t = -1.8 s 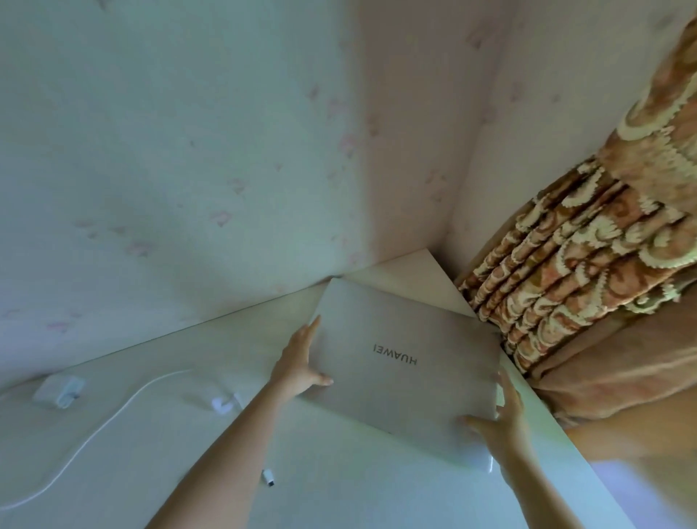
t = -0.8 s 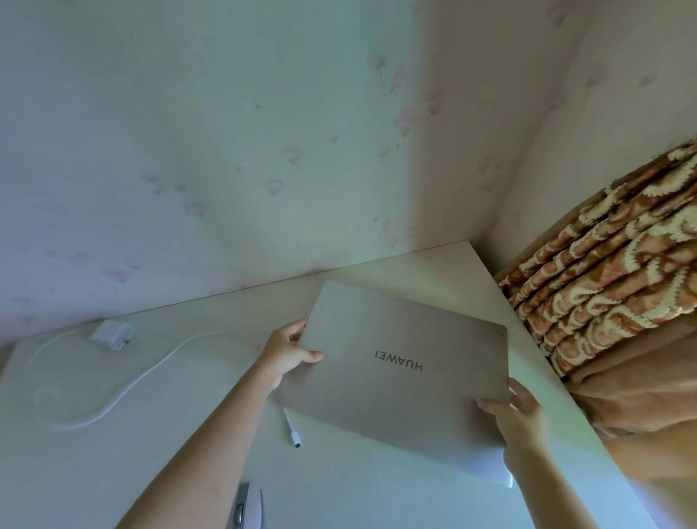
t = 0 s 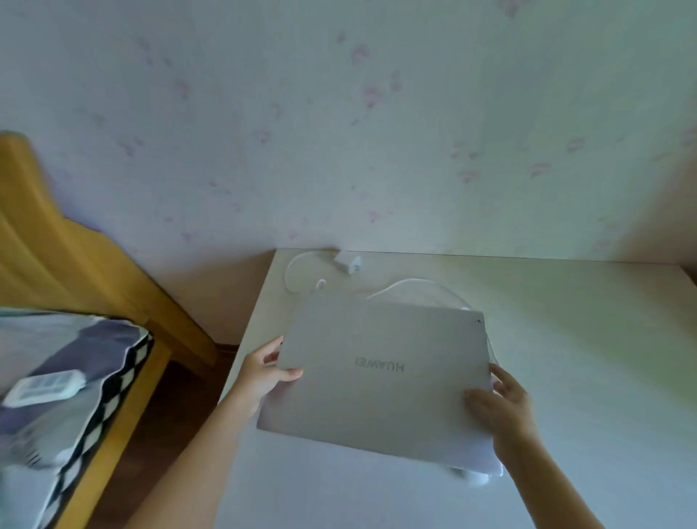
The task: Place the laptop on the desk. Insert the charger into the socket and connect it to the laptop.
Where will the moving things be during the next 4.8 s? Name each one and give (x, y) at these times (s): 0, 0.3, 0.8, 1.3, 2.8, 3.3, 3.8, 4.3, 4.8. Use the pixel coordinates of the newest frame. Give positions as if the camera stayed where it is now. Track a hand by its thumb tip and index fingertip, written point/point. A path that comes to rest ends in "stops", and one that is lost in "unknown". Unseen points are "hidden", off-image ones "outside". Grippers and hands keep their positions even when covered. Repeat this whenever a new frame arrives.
silver Huawei laptop: (380, 373) (328, 418) (325, 447) (264, 368) stops
white charger with cable: (347, 262) (347, 262) (347, 262) (347, 262) (262, 252) (58, 316) (12, 355) (41, 366) (43, 358)
left hand: (303, 377)/(286, 340) (245, 423)/(234, 384) (240, 449)/(227, 405) (270, 405)/(262, 357) (277, 262)/(263, 243) (98, 338)/(74, 299) (21, 443)/(23, 392) (55, 417)/(75, 373) (91, 389)/(93, 353)
right hand: (469, 399)/(476, 368) (402, 433)/(423, 403) (399, 462)/(415, 437) (376, 427)/(397, 390) (263, 279)/(267, 268) (70, 329)/(83, 307) (40, 361)/(53, 343) (71, 381)/(70, 365) (80, 360)/(81, 353)

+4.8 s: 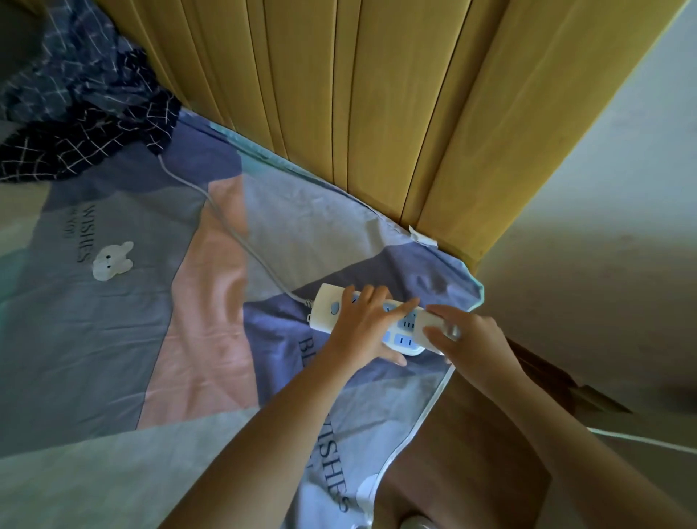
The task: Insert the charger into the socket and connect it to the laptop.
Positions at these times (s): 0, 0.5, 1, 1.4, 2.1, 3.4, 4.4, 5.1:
white charger with cable: (432, 330) (414, 326) (405, 317) (413, 314) (543, 334) hidden hidden outside
left hand: (402, 367)/(409, 301) (400, 362)/(403, 303) (398, 364)/(392, 307) (400, 367)/(393, 309) outside unknown
right hand: (430, 330)/(423, 309) (411, 325)/(413, 318) (407, 307)/(414, 308) (406, 302)/(415, 310) outside unknown

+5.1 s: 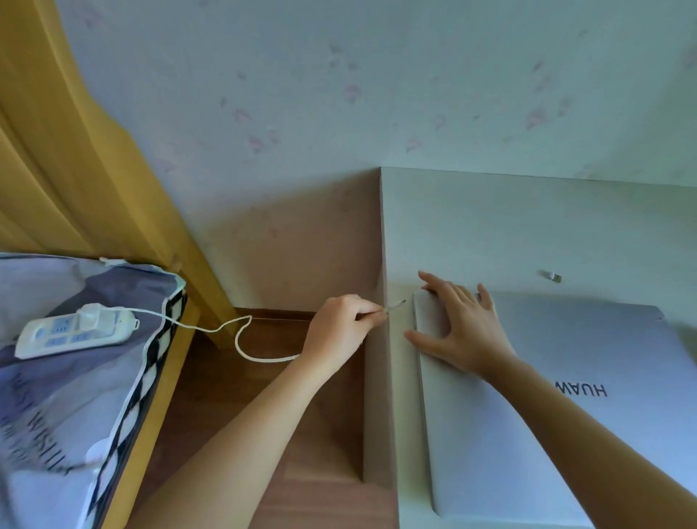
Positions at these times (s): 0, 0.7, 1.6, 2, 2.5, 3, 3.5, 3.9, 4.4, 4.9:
white charger with cable: (96, 319) (106, 315) (106, 320) (106, 321) (107, 321) stops
left hand: (386, 311)/(391, 310) (375, 311)/(385, 309) (378, 316)/(370, 329) (378, 318)/(368, 333) (382, 316)/(374, 329) (380, 320)/(382, 329) (388, 320)/(385, 325) (396, 321)/(397, 319) (391, 326)/(404, 318) (393, 322)/(411, 313)
right hand: (410, 330)/(423, 270) (414, 331)/(419, 290) (413, 339)/(421, 305) (411, 339)/(422, 306) (406, 338)/(409, 300) (409, 354)/(418, 306) stops

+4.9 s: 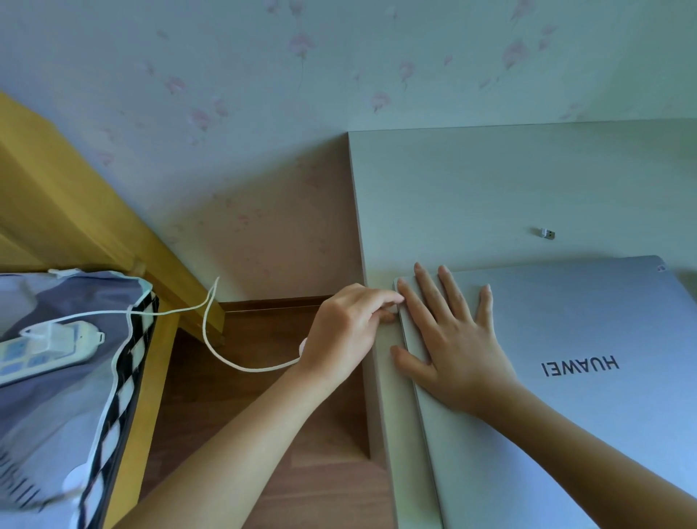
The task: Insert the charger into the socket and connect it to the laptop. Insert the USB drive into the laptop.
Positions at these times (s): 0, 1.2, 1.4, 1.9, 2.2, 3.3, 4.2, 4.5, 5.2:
small USB drive: (547, 233) (562, 234) (564, 234) outside outside outside outside outside outside
left hand: (374, 306)/(393, 294) (542, 236)/(543, 245) (557, 236)/(566, 235) (691, 255)/outside (693, 268)/(688, 244) (666, 269)/(654, 264) (674, 274)/(654, 255) (682, 272)/(655, 257) (687, 260)/(661, 254)
right hand: (392, 345)/(401, 283) (631, 310)/(604, 290) (632, 297)/(615, 270) outside outside outside outside outside outside

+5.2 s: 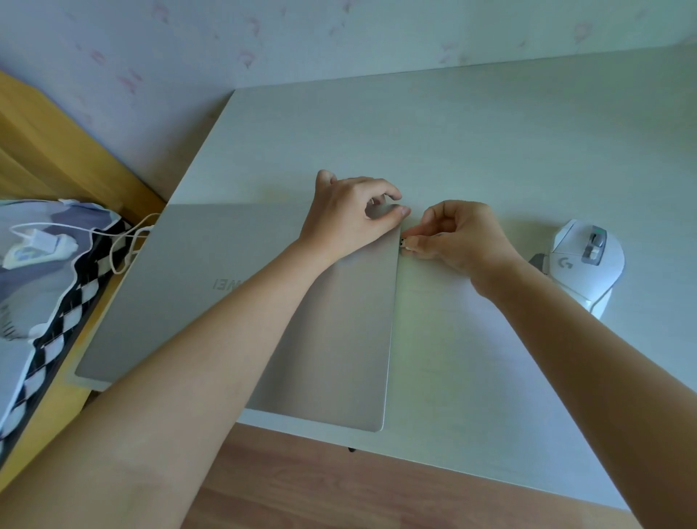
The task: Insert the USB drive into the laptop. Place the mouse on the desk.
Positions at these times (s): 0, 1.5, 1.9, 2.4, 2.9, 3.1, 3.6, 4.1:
white wireless mouse: (583, 265) (583, 265) (580, 259) (535, 233) hidden (334, 167) (420, 262) (404, 279)
left hand: (410, 205)/(399, 199) (376, 271)/(378, 232) (409, 288)/(405, 256) (477, 208)/(447, 133) (395, 129)/(377, 80) (323, 161)/(343, 119) (366, 299)/(368, 254) (367, 299)/(370, 245)
right hand: (411, 245)/(424, 228) (453, 299)/(442, 252) (537, 274)/(541, 245) (559, 226)/(510, 201) (431, 169)/(381, 138) (446, 197)/(416, 185) (431, 312)/(436, 284) (411, 326)/(444, 267)

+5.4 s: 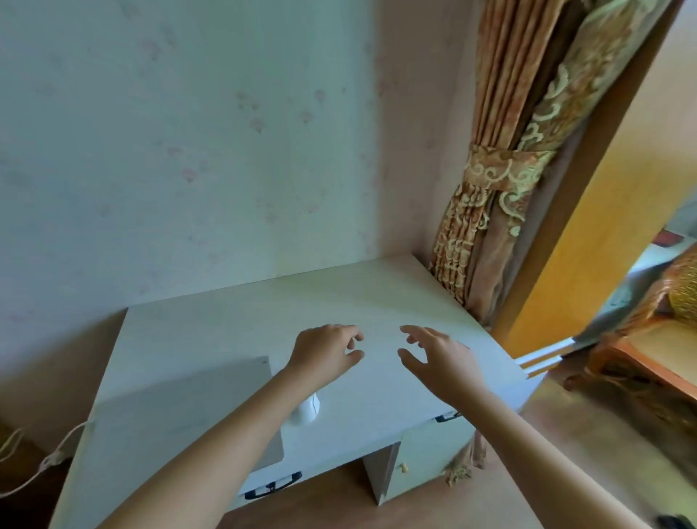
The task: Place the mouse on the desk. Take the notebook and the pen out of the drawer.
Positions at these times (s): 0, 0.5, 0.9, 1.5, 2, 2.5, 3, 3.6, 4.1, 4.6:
left hand: (363, 347)/(362, 335) (544, 400)/(553, 382) outside unknown
right hand: (397, 346)/(398, 321) (614, 454)/(630, 417) outside unknown

